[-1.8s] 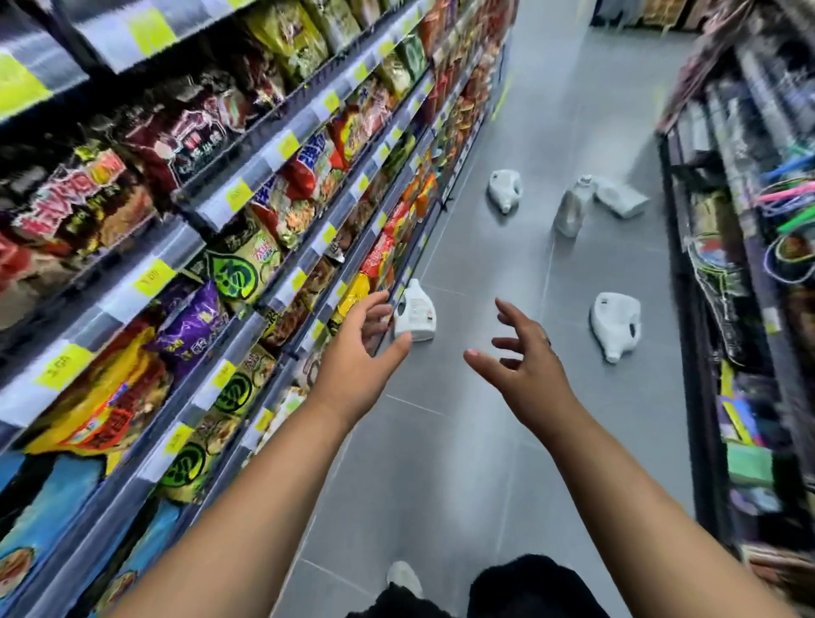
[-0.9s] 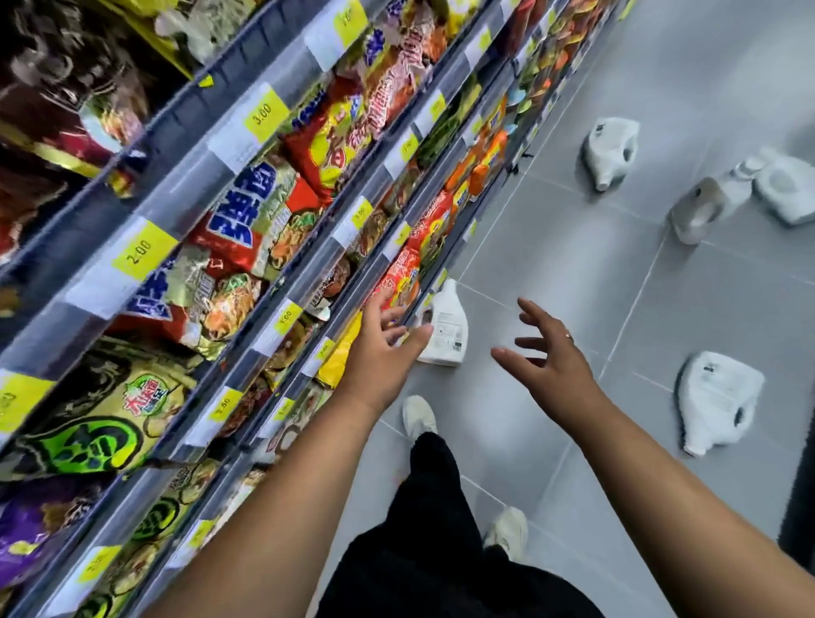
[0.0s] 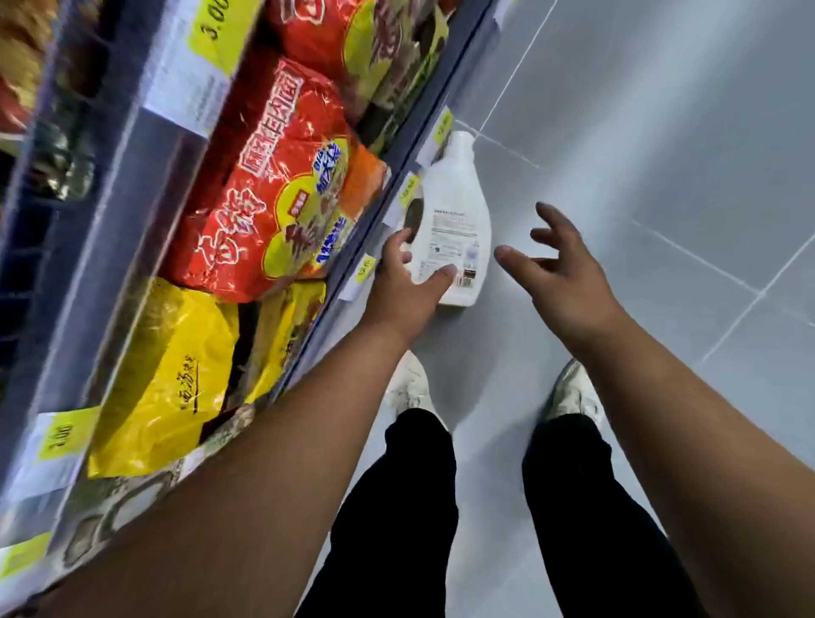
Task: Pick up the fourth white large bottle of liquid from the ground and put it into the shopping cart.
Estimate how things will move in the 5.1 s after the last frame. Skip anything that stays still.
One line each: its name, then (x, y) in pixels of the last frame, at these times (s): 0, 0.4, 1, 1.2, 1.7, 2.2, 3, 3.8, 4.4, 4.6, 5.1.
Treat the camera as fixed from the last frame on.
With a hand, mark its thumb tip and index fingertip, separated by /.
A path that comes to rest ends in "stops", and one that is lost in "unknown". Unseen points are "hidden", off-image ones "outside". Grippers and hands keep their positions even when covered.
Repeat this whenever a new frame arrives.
large white detergent bottle: (450, 229) (450, 229) (446, 229) (454, 242) (502, 281) (618, 276) hidden hidden hidden hidden hidden
left hand: (459, 267)/(413, 234) (444, 264)/(405, 237) (445, 275)/(412, 236) (450, 289)/(419, 247) (484, 339)/(455, 270) unknown
right hand: (499, 244)/(537, 199) (463, 234)/(490, 202) (445, 229)/(472, 190) (457, 243)/(479, 210) (509, 279)/(558, 237) unknown

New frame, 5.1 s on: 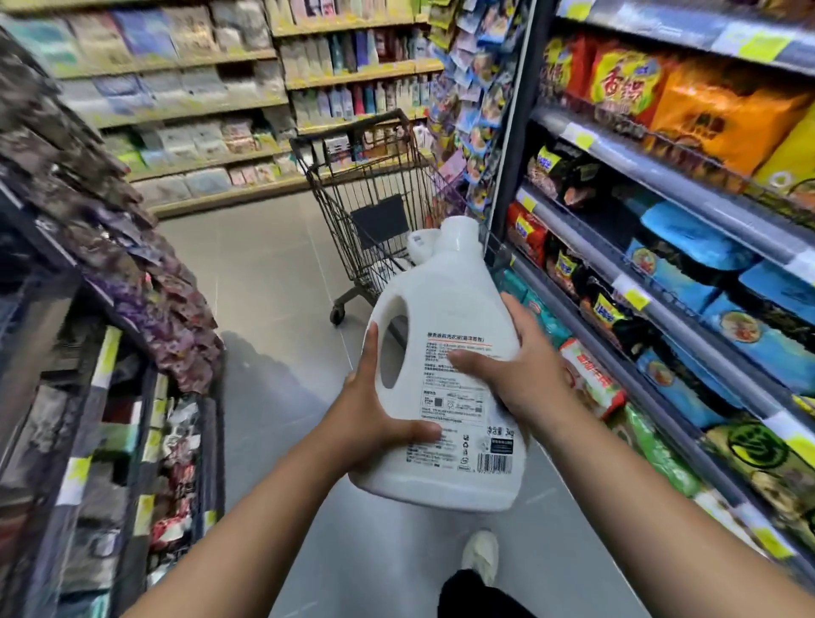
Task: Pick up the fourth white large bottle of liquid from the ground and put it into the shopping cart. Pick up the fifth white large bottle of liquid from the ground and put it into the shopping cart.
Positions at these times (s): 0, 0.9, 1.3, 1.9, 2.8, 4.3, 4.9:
large white detergent bottle: (446, 376) (397, 211) (403, 198) (429, 213) (429, 230) (439, 225) (439, 225)
left hand: (443, 434)/(369, 315) (395, 217)/(355, 186) (405, 194)/(370, 179) (436, 200)/(396, 202) (438, 226)/(400, 223) (448, 198)/(447, 178) (558, 269)/(591, 231)
right hand: (458, 365)/(482, 313) (394, 190)/(411, 170) (401, 175)/(419, 168) (429, 203)/(432, 194) (429, 218)/(437, 211) (471, 196)/(497, 189) (591, 291)/(644, 301)

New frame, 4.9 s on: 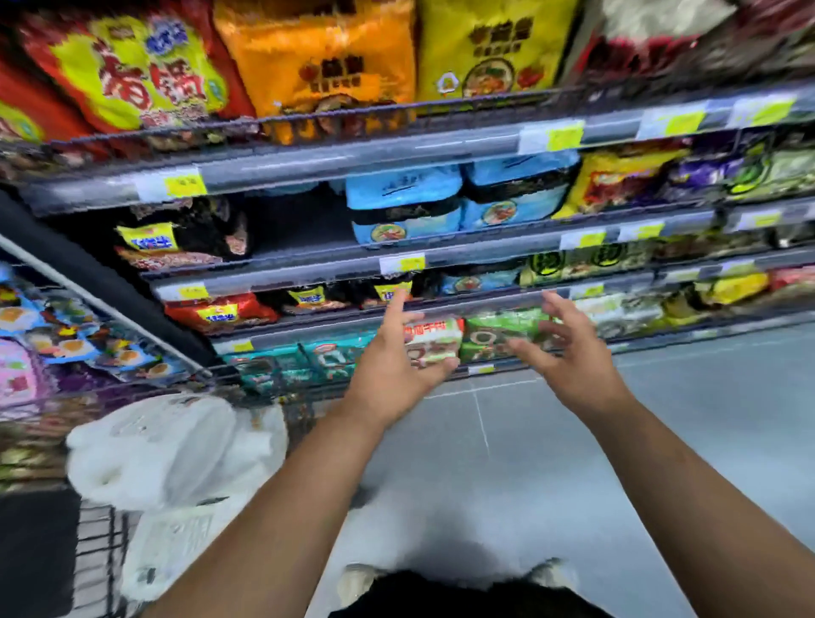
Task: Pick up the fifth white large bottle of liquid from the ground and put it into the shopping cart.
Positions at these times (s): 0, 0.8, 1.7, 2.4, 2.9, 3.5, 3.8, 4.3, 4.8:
left hand: (470, 363)/(421, 285) outside outside outside outside outside outside outside outside
right hand: (522, 342)/(552, 294) outside outside outside outside outside outside outside outside

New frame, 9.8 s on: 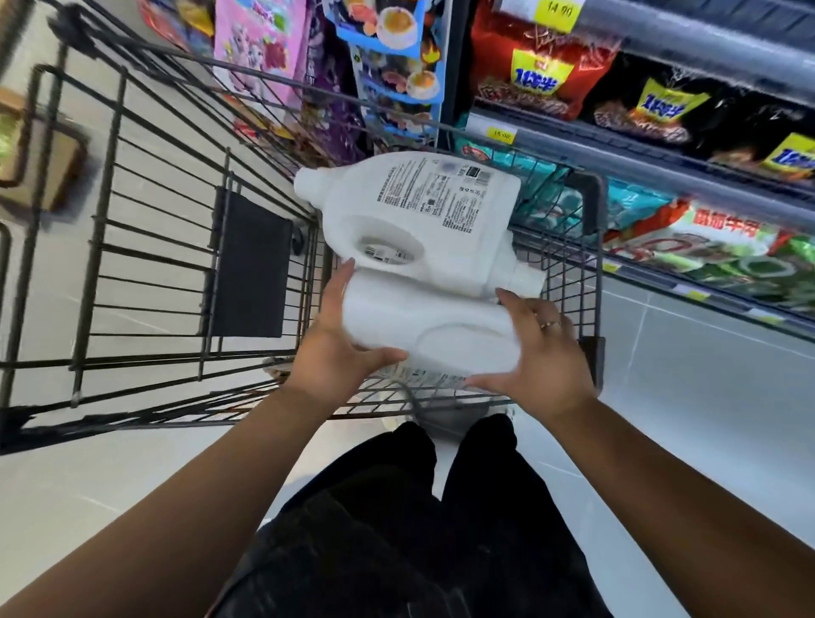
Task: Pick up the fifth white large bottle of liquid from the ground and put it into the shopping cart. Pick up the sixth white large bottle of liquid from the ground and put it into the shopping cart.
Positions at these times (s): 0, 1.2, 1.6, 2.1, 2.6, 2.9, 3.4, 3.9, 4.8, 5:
large white detergent bottle: (430, 331) (527, 366) (527, 366) hidden hidden hidden hidden hidden hidden hidden
left hand: (403, 356)/(358, 264) (584, 371)/(588, 291) outside outside outside outside outside outside outside outside
right hand: (467, 370)/(500, 290) (678, 396)/(725, 353) outside outside outside outside outside outside outside outside

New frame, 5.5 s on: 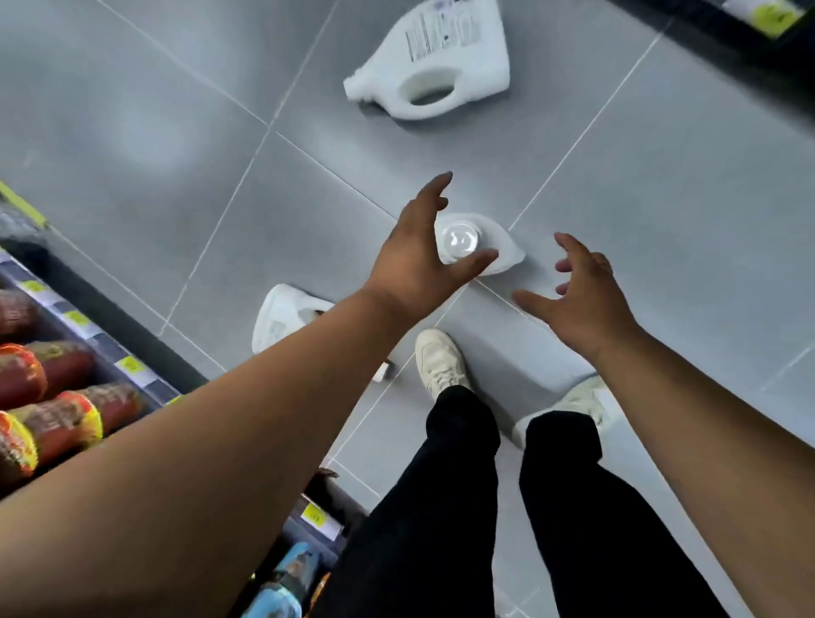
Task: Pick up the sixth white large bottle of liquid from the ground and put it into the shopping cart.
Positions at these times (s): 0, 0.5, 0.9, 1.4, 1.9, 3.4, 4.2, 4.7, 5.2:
large white detergent bottle: (476, 246) (476, 246) (481, 223) (514, 266) (625, 294) hidden hidden hidden hidden
left hand: (495, 256)/(451, 181) (499, 251)/(476, 215) (492, 181)/(481, 166) (509, 195)/(506, 187) (654, 178)/(657, 161) unknown
right hand: (511, 293)/(555, 232) (486, 279)/(507, 238) (482, 245)/(500, 235) (516, 271)/(542, 273) (674, 315)/(747, 330) unknown

